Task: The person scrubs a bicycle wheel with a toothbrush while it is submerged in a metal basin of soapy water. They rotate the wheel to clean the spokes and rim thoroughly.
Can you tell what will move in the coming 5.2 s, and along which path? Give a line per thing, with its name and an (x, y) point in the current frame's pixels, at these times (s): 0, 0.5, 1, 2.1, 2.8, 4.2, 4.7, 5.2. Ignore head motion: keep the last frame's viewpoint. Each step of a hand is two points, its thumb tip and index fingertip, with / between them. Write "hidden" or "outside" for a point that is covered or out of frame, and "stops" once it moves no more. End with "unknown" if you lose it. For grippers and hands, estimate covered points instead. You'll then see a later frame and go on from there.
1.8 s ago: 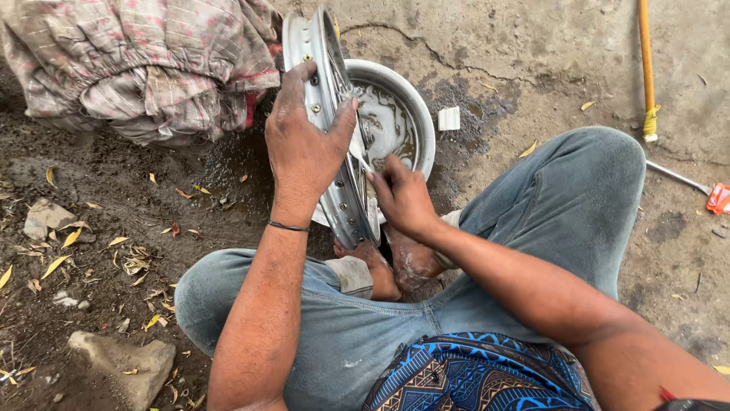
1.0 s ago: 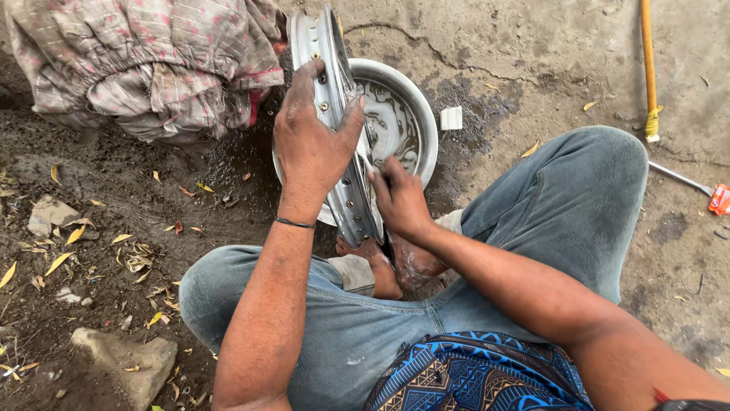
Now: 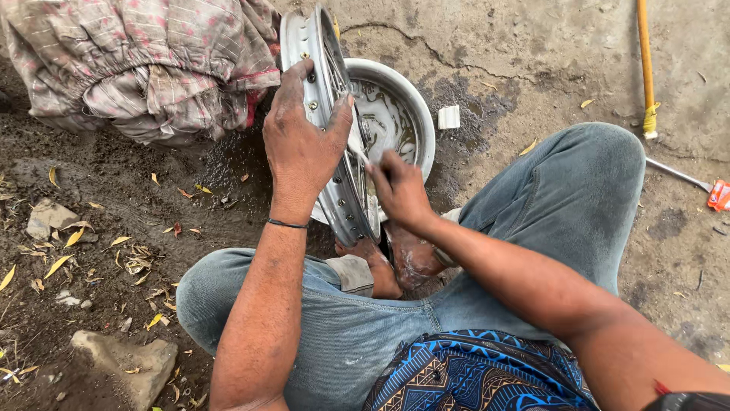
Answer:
white and green toothbrush: (365, 162) (366, 168) (361, 151) (381, 175) (365, 121) (367, 128) (363, 116) (363, 115)
right hand: (368, 166)/(384, 174) (367, 162)/(383, 169) (363, 159)/(381, 165) (395, 185)/(403, 193) (369, 127)/(378, 124) stops

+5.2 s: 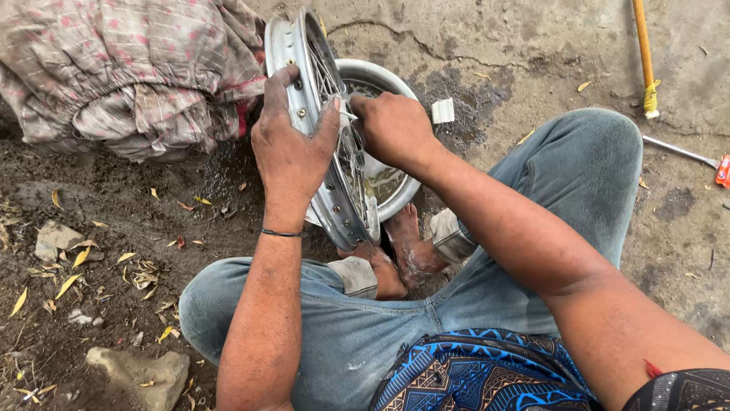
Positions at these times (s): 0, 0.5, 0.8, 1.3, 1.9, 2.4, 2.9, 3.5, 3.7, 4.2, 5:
silver spoked wheel: (326, 129) (330, 134) (328, 136) (327, 131) (325, 131) (324, 127) (323, 126) (325, 126) (321, 126) (318, 125) (311, 117)
white and green toothbrush: (350, 116) (354, 134) (353, 133) (349, 112) (354, 118) (358, 157) (355, 145) (351, 106) (352, 135) (346, 134) (386, 139)
left hand: (337, 105)/(296, 73) (339, 104)/(296, 72) (339, 105)/(296, 72) (339, 103)/(297, 72) (335, 105)/(294, 72) (330, 105)/(290, 70) (330, 104)/(289, 71) (333, 102)/(290, 70) (329, 101)/(290, 69) (322, 92)/(277, 59) (317, 96)/(276, 60)
right hand: (361, 130)/(365, 123) (358, 130)/(364, 124) (361, 125)/(361, 121) (365, 119)/(356, 110) (363, 134)/(376, 136) (359, 156)/(378, 164) (361, 161)/(377, 172) (357, 123)/(369, 136) (359, 142)/(373, 148) (355, 153)/(370, 160) (398, 158)/(395, 150)

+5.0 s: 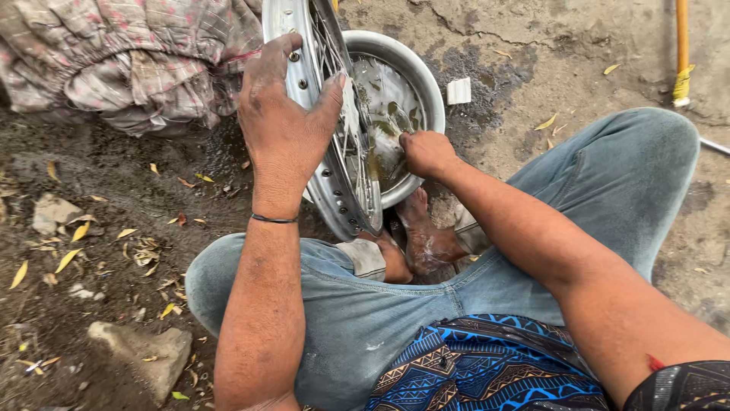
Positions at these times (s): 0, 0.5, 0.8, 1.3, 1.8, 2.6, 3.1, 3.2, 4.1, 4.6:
silver spoked wheel: (327, 108) (306, 102) (314, 108) (333, 120) stops
white and green toothbrush: (400, 132) (488, 106) (483, 126) (408, 155) (367, 141) (367, 143) (364, 165) (360, 149) (363, 162) (361, 150)
left hand: (335, 86)/(294, 48) (314, 80)/(275, 44) (332, 81)/(296, 43) (331, 85)/(298, 54) (336, 81)/(300, 56) (341, 81)/(304, 52) stops
right hand: (411, 152)/(408, 144) (452, 113)/(483, 84) (447, 123)/(471, 127) (413, 160)/(413, 150) (379, 159)/(390, 155) (379, 159)/(389, 159) (368, 166)/(375, 160) (366, 166)/(376, 164) (363, 169)/(374, 168) (364, 165)/(375, 162)

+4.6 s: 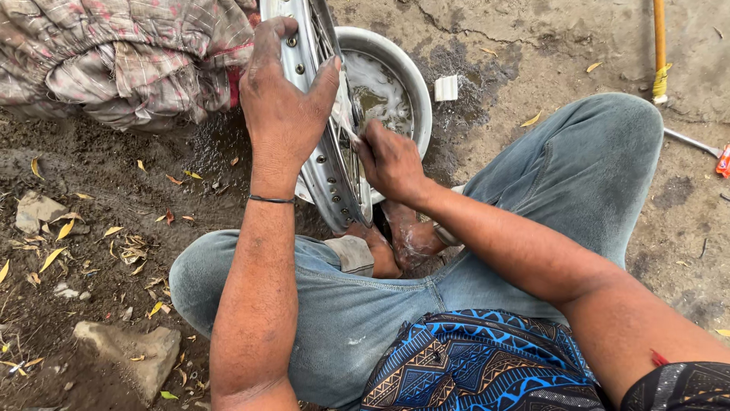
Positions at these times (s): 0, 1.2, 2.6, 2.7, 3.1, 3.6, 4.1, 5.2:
white and green toothbrush: (354, 137) (356, 143) (356, 142) (355, 143) (352, 132) (355, 140) (362, 154) (365, 156)

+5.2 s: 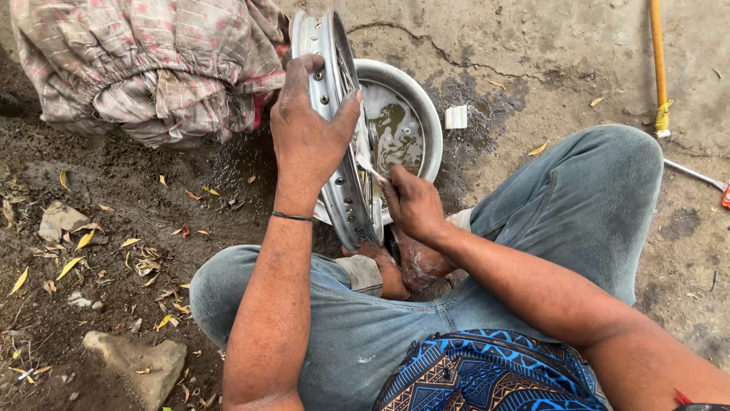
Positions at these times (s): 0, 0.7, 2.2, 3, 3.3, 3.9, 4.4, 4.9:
white and green toothbrush: (378, 175) (373, 155) (374, 172) (372, 144) (376, 167) (378, 142) (383, 160) (378, 124)
right hand: (378, 167)/(388, 164) (380, 169)/(392, 171) (379, 164)/(390, 169) (379, 154)/(391, 163) (380, 167)/(390, 171) (386, 153)/(397, 160) (385, 151)/(397, 156) (383, 141)/(398, 150)

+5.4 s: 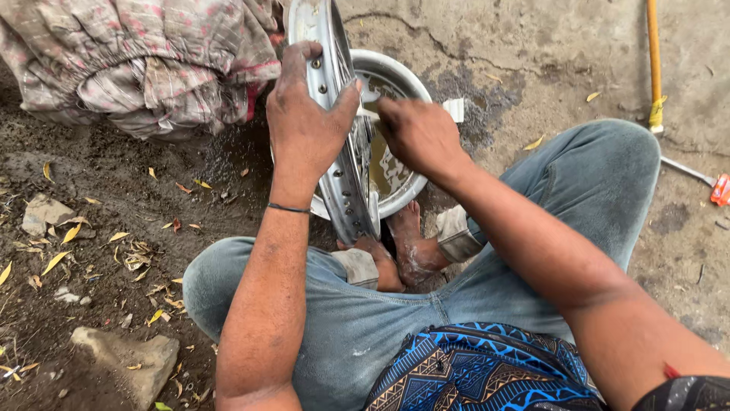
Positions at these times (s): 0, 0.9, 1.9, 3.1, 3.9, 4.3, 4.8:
white and green toothbrush: (371, 114) (374, 152) (368, 163) (382, 97) (374, 111) (376, 113) (382, 103)
left hand: (354, 85)/(315, 49) (352, 93)/(316, 61) (323, 86)/(293, 62) (355, 85)/(314, 55) (355, 86)/(314, 52) (354, 86)/(315, 54) (354, 90)/(314, 59)
right hand: (376, 123)/(389, 118) (378, 155)/(382, 150) (368, 159)/(373, 156) (385, 109)/(382, 104) (385, 108)/(389, 105) stops

